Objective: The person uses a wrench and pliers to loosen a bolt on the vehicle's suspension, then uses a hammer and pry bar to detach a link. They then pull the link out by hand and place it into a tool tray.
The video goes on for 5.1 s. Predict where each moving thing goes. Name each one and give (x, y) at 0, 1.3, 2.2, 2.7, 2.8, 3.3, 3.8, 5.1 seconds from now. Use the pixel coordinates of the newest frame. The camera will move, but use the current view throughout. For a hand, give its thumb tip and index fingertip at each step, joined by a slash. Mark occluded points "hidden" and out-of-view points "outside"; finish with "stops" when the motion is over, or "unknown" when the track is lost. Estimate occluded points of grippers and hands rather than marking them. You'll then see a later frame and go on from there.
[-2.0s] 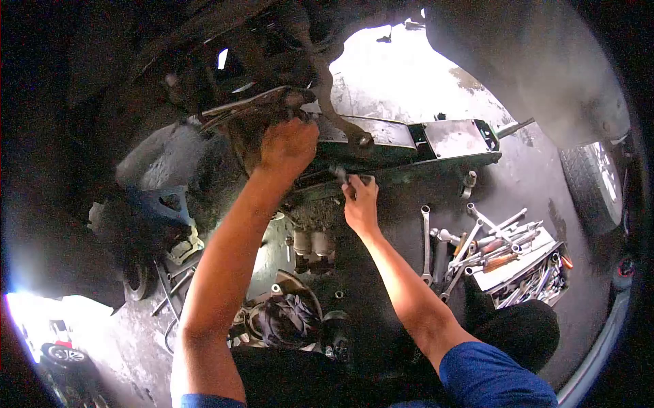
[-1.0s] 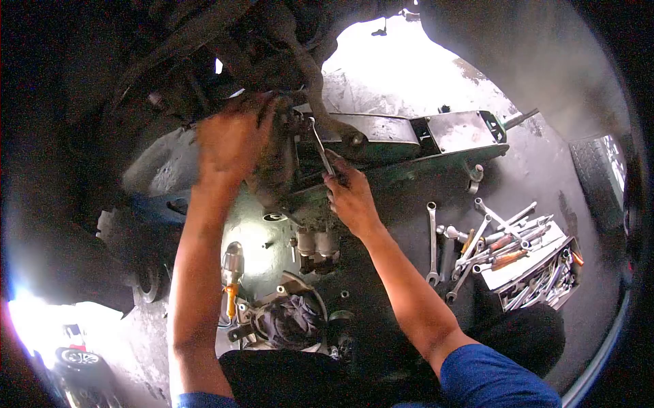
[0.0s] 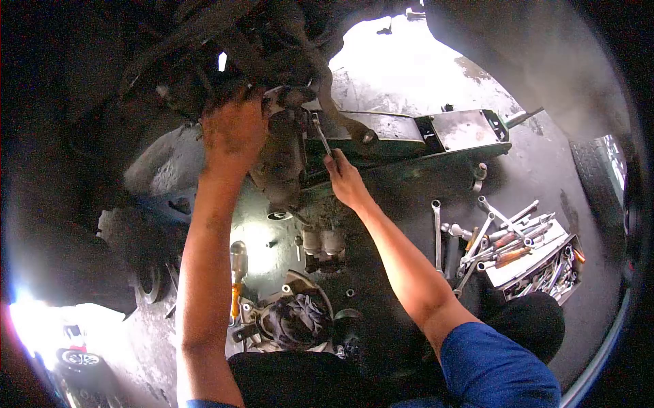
silver combination wrench: (326, 147) (328, 150) (331, 143) (331, 159) (330, 161) (341, 162) (344, 178) hidden
metal locking pliers: (235, 106) (222, 118) (242, 110) stops
left hand: (261, 111)/(256, 98) (290, 108)/(286, 89) (314, 131)/(302, 126) (312, 130)/(304, 119) (313, 129)/(305, 119) (317, 125)/(307, 128) (313, 129)/(310, 129) (303, 130)/(301, 119)
right hand: (329, 157)/(329, 154) (329, 153)/(324, 153) (333, 150)/(332, 156) (329, 143)/(323, 154) (330, 151)/(323, 161) (343, 158)/(338, 167) (346, 178)/(342, 188) (324, 132)/(322, 107)

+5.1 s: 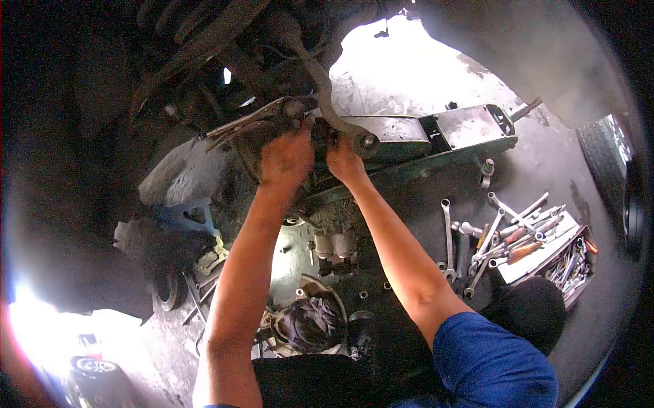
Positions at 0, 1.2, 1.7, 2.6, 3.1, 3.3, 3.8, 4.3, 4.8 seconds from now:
right hand: (328, 139)/(325, 114) (329, 137)/(321, 121) (318, 130)/(318, 121) (331, 133)/(324, 119) (326, 136)/(322, 120) (327, 132)/(323, 120) (326, 127)/(323, 118) (322, 134)/(319, 123) (325, 139)/(319, 125)

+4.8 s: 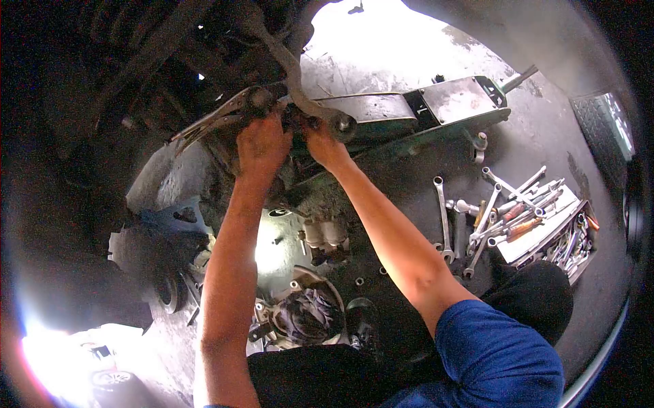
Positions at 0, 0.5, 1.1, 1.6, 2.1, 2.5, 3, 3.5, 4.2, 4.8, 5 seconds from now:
metal locking pliers: (213, 118) (213, 118) (213, 118) (213, 118) (213, 118) (213, 118) (219, 117) (221, 120) (234, 113) (331, 84) (367, 82)
left hand: (287, 130)/(278, 115) (290, 127)/(279, 118) (319, 144)/(308, 132) (311, 254)/(310, 247) (275, 237)/(275, 241) (149, 185)/(155, 172) (180, 136)/(174, 150) (183, 144)/(176, 146) (155, 139)/(169, 149) (246, 101)/(236, 96) (242, 97)/(235, 89)
right hand: (301, 125)/(293, 111) (300, 122)/(300, 108) (327, 144)/(320, 141) (309, 227)/(310, 222) (300, 223)/(306, 221) (316, 205)/(315, 209) (226, 141)/(236, 131) (192, 115)/(178, 128) (202, 160)/(216, 131) (323, 99)/(321, 156) (359, 124)/(372, 161)

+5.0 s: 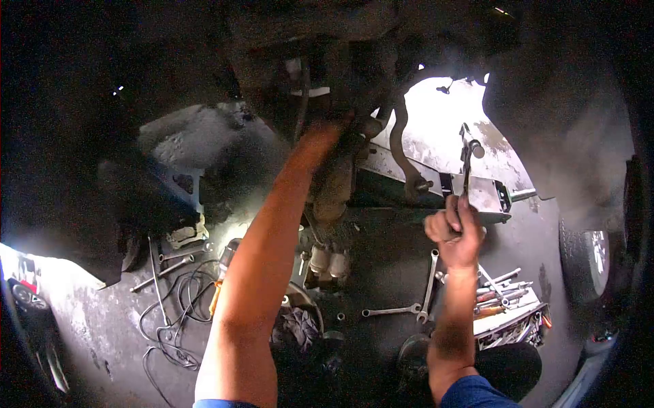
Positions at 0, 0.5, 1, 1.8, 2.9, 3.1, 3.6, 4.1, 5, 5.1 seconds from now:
metal locking pliers: (467, 168) (483, 239) (486, 290) (478, 282) stops
long screwdriver with amber handle: (493, 310) (493, 310) (493, 310) (493, 310) (481, 279) (467, 263) (443, 228) (354, 223) (309, 218) (302, 207)
left hand: (352, 113)/(338, 100) (352, 116)/(339, 105) (356, 119)/(345, 112) (351, 129)/(337, 127) (510, 312)/(527, 279) (498, 291)/(498, 276) (447, 238)/(435, 244) (341, 262)/(335, 233) (341, 218)/(327, 195) (327, 210)/(316, 188)
right hand: (467, 198)/(457, 224) (490, 254)/(502, 256) (492, 310)/(501, 305) (504, 321)/(506, 316) (526, 350)/(542, 335) (520, 371)/(536, 350) (440, 375)/(424, 353) (292, 341)/(309, 348) (237, 306)/(252, 306) (213, 287)/(231, 288)

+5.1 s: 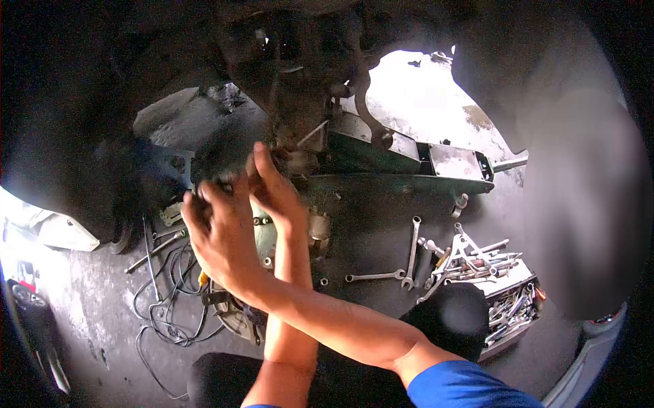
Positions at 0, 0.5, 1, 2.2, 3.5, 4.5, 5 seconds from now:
long screwdriver with amber handle: (278, 163) (269, 156) (302, 176) (338, 189) (367, 200) (327, 198) (306, 187)
left hand: (292, 149)/(284, 134) (279, 141)/(277, 128) (325, 196)/(331, 188) (343, 186)/(355, 185) (362, 212)/(359, 219) (288, 203)/(283, 206) (232, 203)/(235, 199)
right hand: (189, 202)/(204, 205) (176, 188)/(192, 186) (255, 230)/(255, 224) (337, 230)/(344, 210) (352, 235)/(351, 242) (279, 239)/(278, 235) (242, 234)/(255, 219)

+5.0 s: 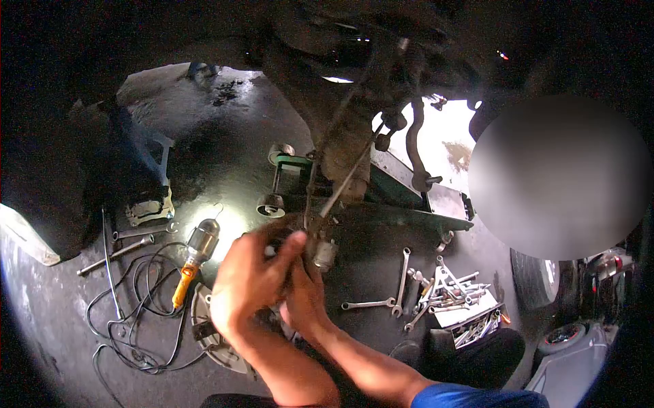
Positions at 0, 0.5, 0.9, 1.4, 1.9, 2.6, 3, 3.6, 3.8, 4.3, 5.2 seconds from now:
metal locking pliers: (445, 277) (445, 277) (445, 277) (445, 277) (445, 277) (445, 277) (445, 277) (445, 277) (445, 277) (445, 277) (451, 242)
long screwdriver with amber handle: (325, 211) (290, 184) (291, 155) (290, 188) (313, 181) (318, 185) (268, 222) (376, 250) (390, 241) (407, 255) (471, 254)
left hand: (308, 239)/(290, 228) (147, 233)/(183, 221) (118, 185)/(150, 179) (169, 218)/(199, 236) (216, 205)/(239, 234) (208, 215)/(225, 241) (132, 255)/(153, 281) (355, 197)/(354, 226) (399, 216)/(393, 240) (398, 294)/(380, 285) (477, 260)/(481, 243)
right hand: (275, 268)/(282, 246) (260, 186)/(225, 194) (277, 153)/(233, 171) (273, 188)/(253, 203) (297, 177)/(284, 184) (293, 192)/(282, 200) (292, 272)/(277, 268) (374, 246)/(366, 270) (390, 231)/(375, 247) (400, 251)/(395, 248) (457, 243)/(454, 238)

